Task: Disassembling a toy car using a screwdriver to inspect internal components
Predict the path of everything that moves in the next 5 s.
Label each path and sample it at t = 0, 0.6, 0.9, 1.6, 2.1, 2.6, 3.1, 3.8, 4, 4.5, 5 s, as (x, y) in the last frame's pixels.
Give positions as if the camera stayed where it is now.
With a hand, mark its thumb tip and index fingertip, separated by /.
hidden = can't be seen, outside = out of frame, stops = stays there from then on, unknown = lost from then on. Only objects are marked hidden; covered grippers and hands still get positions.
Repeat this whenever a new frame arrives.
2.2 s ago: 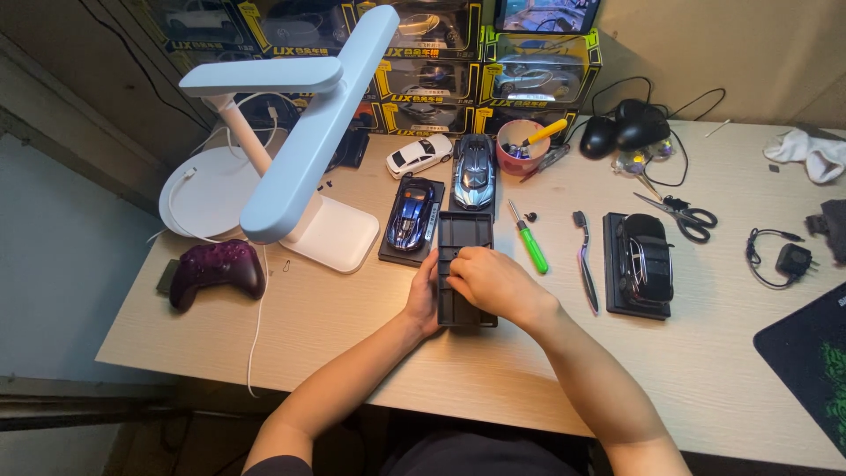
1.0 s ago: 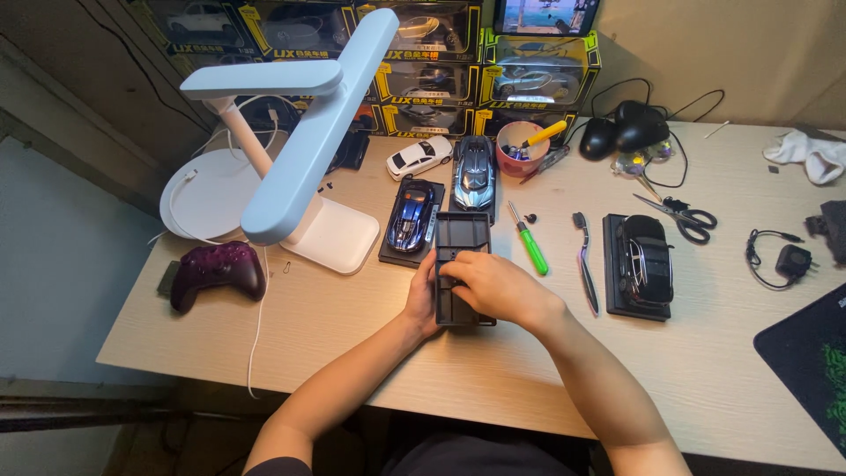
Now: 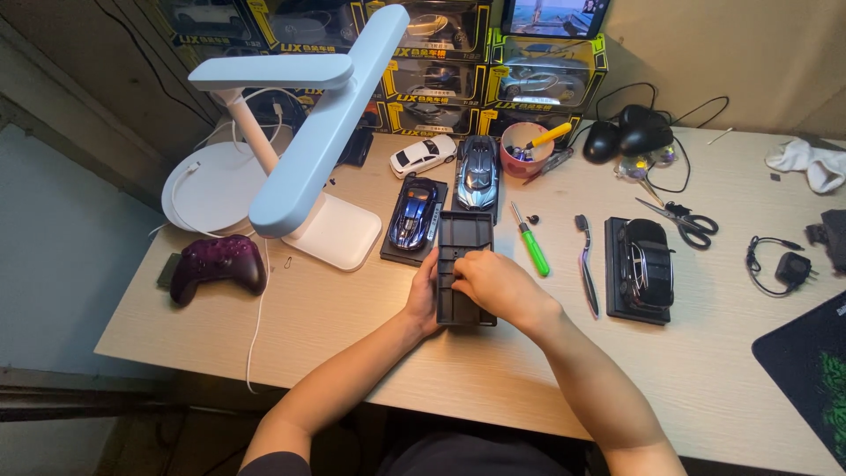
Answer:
purple toy car on black display base: (464, 268) (464, 269) (464, 267) (461, 272) (464, 304) (462, 300) (460, 271) stops
small black screw fastener: (534, 219) (534, 219) (534, 219) (534, 219) (534, 219) (534, 219) (534, 219) (541, 205) (543, 201) (549, 191) (553, 186)
left hand: (438, 248)/(467, 252) (437, 248)/(466, 253) (436, 248)/(467, 253) (430, 246)/(473, 252) (435, 262)/(481, 278) (426, 255)/(473, 268) (417, 238)/(477, 247) (422, 243)/(473, 251) stops
right hand: (457, 282)/(464, 281) (459, 288)/(462, 282) (451, 282)/(462, 280) (463, 294)/(456, 291) (454, 313)/(459, 304) (443, 310)/(455, 296) (542, 211)/(542, 202) (533, 220)/(532, 218) (534, 219)/(533, 219) (551, 197)/(548, 186) (557, 190)/(555, 181)

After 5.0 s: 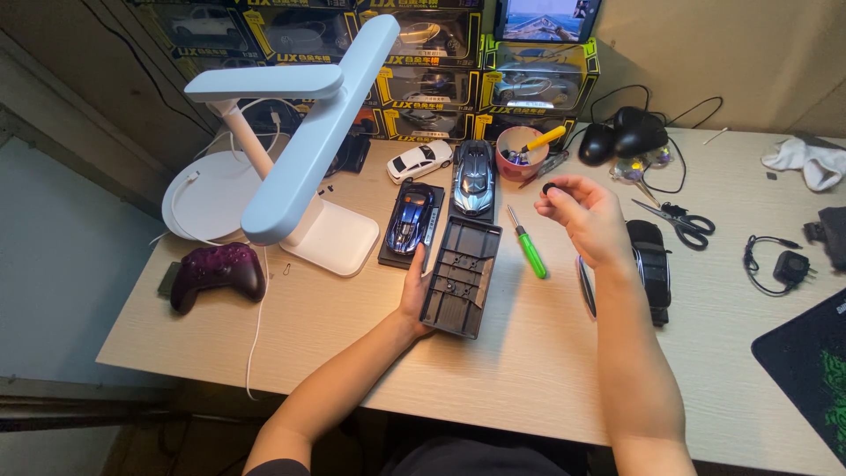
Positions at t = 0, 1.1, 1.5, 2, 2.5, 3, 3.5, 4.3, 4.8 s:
right hand: (553, 191)/(551, 183) (482, 257)/(475, 257) (486, 251)/(482, 250) (483, 250)/(478, 248) (478, 255)/(469, 246) (475, 254)/(485, 257) (468, 258)/(471, 250) (472, 259)/(472, 251) (470, 249)/(467, 245)

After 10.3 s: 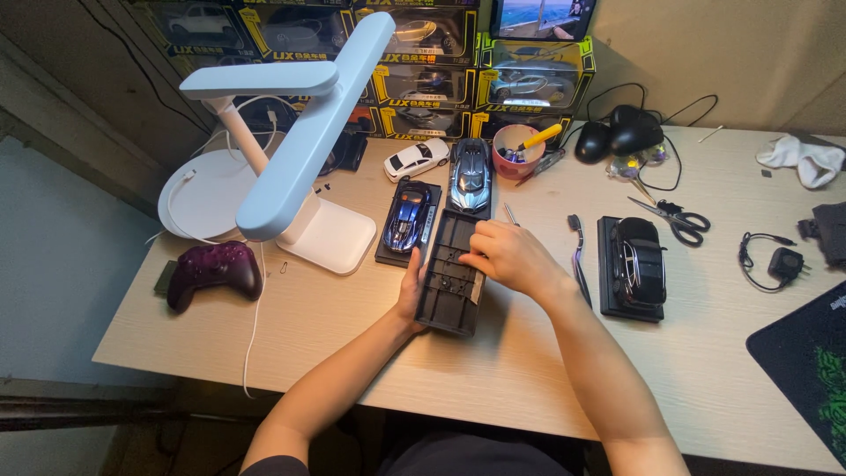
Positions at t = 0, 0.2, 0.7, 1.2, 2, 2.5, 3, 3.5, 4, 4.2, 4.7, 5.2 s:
purple toy car on black display base: (452, 272) (458, 271) (454, 273) (451, 274) (449, 264) (448, 265) (453, 265) (428, 251) (370, 310) (384, 294) (555, 191) (583, 178)
left hand: (418, 248)/(463, 247) (420, 250)/(458, 245) (421, 248)/(460, 244) (413, 247)/(452, 241) (418, 249)/(449, 240) (417, 250)/(444, 235) (409, 247)/(451, 237) (411, 240)/(411, 210) (367, 334)/(366, 280) (382, 314)/(370, 271) (553, 207)/(547, 173) (589, 180)/(611, 163)
right hand: (462, 258)/(482, 255) (459, 250)/(481, 261) (465, 259)/(480, 257) (473, 266)/(467, 256) (458, 253)/(474, 248) (482, 246)/(483, 238) (464, 252)/(468, 247) (576, 194)/(579, 187) (592, 222)/(592, 218) (631, 217)/(632, 211) (668, 232)/(669, 224) (685, 235)/(684, 226)

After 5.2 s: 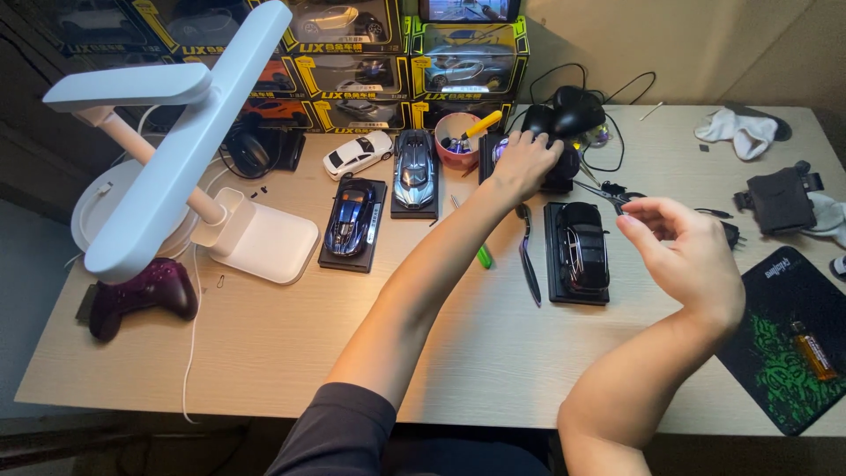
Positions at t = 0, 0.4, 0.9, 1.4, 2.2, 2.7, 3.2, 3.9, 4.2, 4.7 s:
purple toy car on black display base: (529, 164) (552, 173) (544, 179) (536, 181) stops
blue toy car on black display base: (352, 222) (352, 222) (352, 222) (352, 222) (353, 215) (335, 203) (343, 209) (349, 210) (347, 231) (350, 234)
left hand: (537, 166)/(557, 147) (559, 174)/(580, 154) (547, 190)/(566, 152) (480, 215)/(474, 183) (359, 224)/(334, 214) (327, 212)/(348, 204) (346, 231)/(319, 200) (353, 239)/(336, 204) (357, 235)/(325, 204) (361, 237)/(330, 210)
right hand: (623, 222)/(623, 212) (618, 222)/(619, 211) (615, 221)/(615, 209) (612, 224)/(611, 212) (597, 228)/(597, 215) (596, 230)/(595, 217) (583, 239)/(585, 227) (583, 245)/(580, 231) (584, 240)/(583, 228) (598, 230)/(593, 218)

